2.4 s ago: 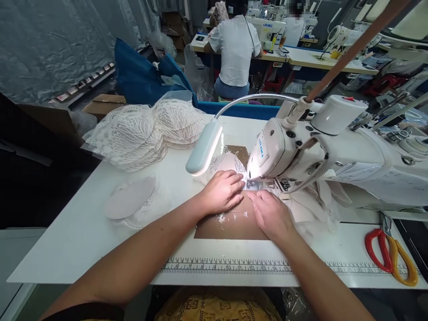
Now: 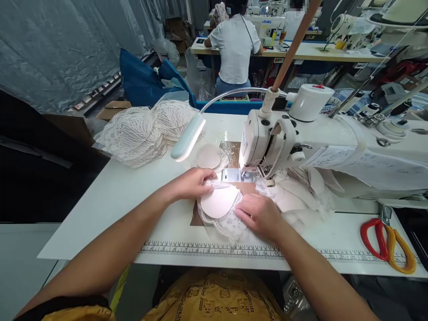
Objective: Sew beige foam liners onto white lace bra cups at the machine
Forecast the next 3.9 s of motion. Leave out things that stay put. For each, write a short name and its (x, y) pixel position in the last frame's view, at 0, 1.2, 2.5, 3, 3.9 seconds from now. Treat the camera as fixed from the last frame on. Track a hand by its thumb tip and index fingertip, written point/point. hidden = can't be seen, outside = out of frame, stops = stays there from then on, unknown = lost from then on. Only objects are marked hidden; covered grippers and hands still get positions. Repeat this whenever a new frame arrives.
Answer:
white lace bra cup with beige foam liner: (221, 205) (231, 209) (225, 196) (226, 195) (225, 191)
left hand: (214, 190)/(219, 182) (235, 198)/(236, 190) (238, 199)/(242, 191) (236, 197)/(241, 191) (234, 191)/(242, 190)
right hand: (237, 209)/(243, 216) (243, 198)/(242, 189) (255, 191)/(247, 187) (253, 195)/(242, 190) (253, 197)/(241, 189)

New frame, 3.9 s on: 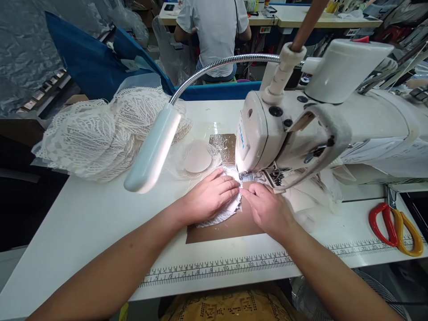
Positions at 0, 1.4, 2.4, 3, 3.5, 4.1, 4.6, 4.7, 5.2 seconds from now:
white lace bra cup with beige foam liner: (222, 196) (223, 189) (220, 179) (220, 179) (218, 176) (217, 175) (215, 171) (214, 170) (216, 177)
left hand: (233, 197)/(242, 194) (230, 194)/(242, 187) (225, 196)/(240, 195) (234, 201)/(241, 185) (235, 199)/(239, 180) (233, 198)/(242, 189) (232, 191)/(240, 183) (233, 189)/(240, 181) (235, 200)/(231, 177)

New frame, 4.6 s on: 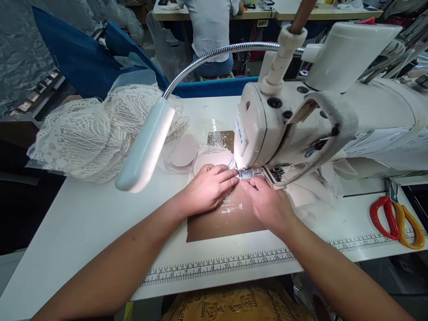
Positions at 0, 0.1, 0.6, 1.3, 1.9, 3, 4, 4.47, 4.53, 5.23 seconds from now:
white lace bra cup with beige foam liner: (214, 169) (213, 168) (215, 175) (217, 192) (216, 187) (207, 173) (228, 229) (223, 243) stops
small dark metal thread snips: hidden hidden hidden hidden hidden (315, 262) (314, 250) (263, 221) (257, 220) (245, 215)
left hand: (232, 188)/(240, 180) (233, 187)/(239, 179) (235, 197)/(230, 175) (238, 204)/(241, 195) (237, 197)/(241, 187) (227, 183)/(227, 166) (232, 212)/(234, 192) (237, 220)/(239, 214) (236, 218)/(237, 214) (236, 218)/(235, 221)
right hand: (258, 192)/(241, 181) (257, 192)/(240, 182) (256, 191)/(242, 183) (255, 205)/(246, 206) (254, 203)/(247, 205) (275, 211)/(261, 211) (309, 246)/(295, 232) (260, 217)/(246, 204) (255, 216)/(243, 203) (241, 211)/(238, 209)

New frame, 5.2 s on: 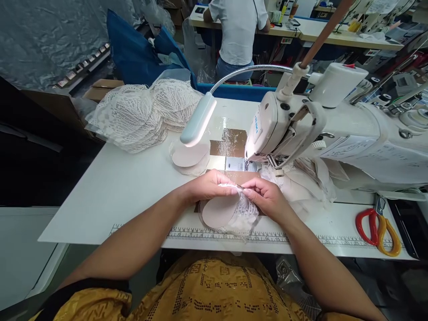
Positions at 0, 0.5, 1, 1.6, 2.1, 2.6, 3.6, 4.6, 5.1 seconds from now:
white lace bra cup with beige foam liner: (190, 155) (190, 155) (190, 155) (190, 155) (190, 155) (190, 155) (190, 155) (207, 169) (217, 194)
white lace bra cup with beige foam liner: (226, 211) (225, 204) (228, 211) (225, 214) (225, 217) (225, 218) (228, 217) (224, 216) (259, 222)
small dark metal thread snips: (248, 189) (256, 186) (259, 190) (251, 193) (247, 194) (248, 196) (255, 199) (232, 209) (257, 192)
left hand: (240, 193)/(237, 198) (236, 182)/(235, 186) (243, 198)/(244, 187) (244, 196)/(239, 202) (247, 201)/(227, 204) (233, 169)/(237, 184) (233, 199)/(234, 200) (211, 166)/(209, 152) (225, 181)/(222, 184)
right hand: (244, 190)/(241, 190) (256, 182)/(243, 184) (248, 195)/(241, 186) (245, 197)/(239, 191) (242, 196)/(240, 196) (239, 200)/(238, 196) (252, 196)/(244, 192) (240, 217)/(231, 221) (246, 195)/(243, 184)

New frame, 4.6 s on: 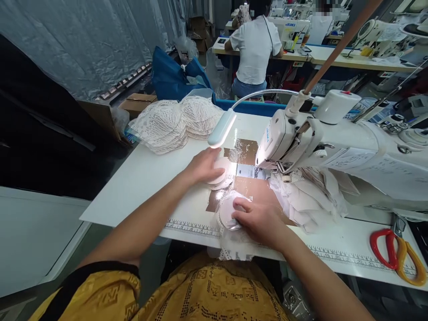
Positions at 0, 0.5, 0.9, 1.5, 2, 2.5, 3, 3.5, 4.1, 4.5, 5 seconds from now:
white lace bra cup with beige foam liner: (219, 173) (226, 196) (228, 196) (232, 194) (232, 193) (231, 196) (231, 197) (234, 198) (235, 197) (235, 196) (239, 191)
white lace bra cup with beige foam liner: (233, 217) (264, 224) stops
small dark metal thread snips: (241, 209) (266, 194) (257, 190) (265, 195) (266, 197) (264, 191) (265, 192) (265, 191) (266, 192) (266, 193) (264, 206)
left hand: (224, 169)/(224, 157) (237, 183)/(233, 186) (236, 183)/(235, 182) (229, 183)/(228, 183) (226, 183)/(227, 187) (232, 185)/(237, 174) (234, 188)/(239, 177) (242, 182)/(242, 187) (243, 182)/(245, 185) (243, 181)/(243, 187) (234, 178)/(235, 179)
right hand: (248, 219)/(239, 222) (255, 197)/(252, 188) (247, 193)/(249, 198) (258, 196)/(258, 197) (261, 197)/(259, 200) (257, 192)/(256, 192) (256, 191)/(255, 191) (258, 189)/(255, 188) (258, 190)/(255, 188) (259, 191)/(257, 192) (263, 205)/(262, 212)

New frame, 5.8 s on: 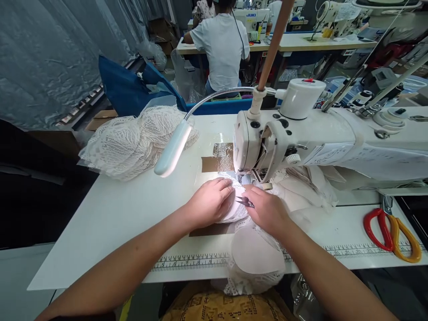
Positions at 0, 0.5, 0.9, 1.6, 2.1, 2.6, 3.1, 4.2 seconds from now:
white lace bra cup with beige foam liner: (229, 201) (227, 194) (226, 191) (221, 184) (221, 183) (221, 181) (220, 180) (219, 187)
left hand: (231, 200)/(236, 193) (226, 199)/(237, 185) (227, 194)/(238, 185) (230, 191)/(237, 184) (231, 193)/(237, 185) (231, 194)/(237, 190) (232, 198)/(240, 193) (231, 204)/(233, 189)
right hand: (251, 204)/(243, 200) (249, 205)/(242, 194) (248, 205)/(241, 193) (248, 207)/(237, 193) (251, 203)/(240, 192) (248, 202)/(237, 188) (247, 204)/(239, 193) (247, 201)/(238, 190)

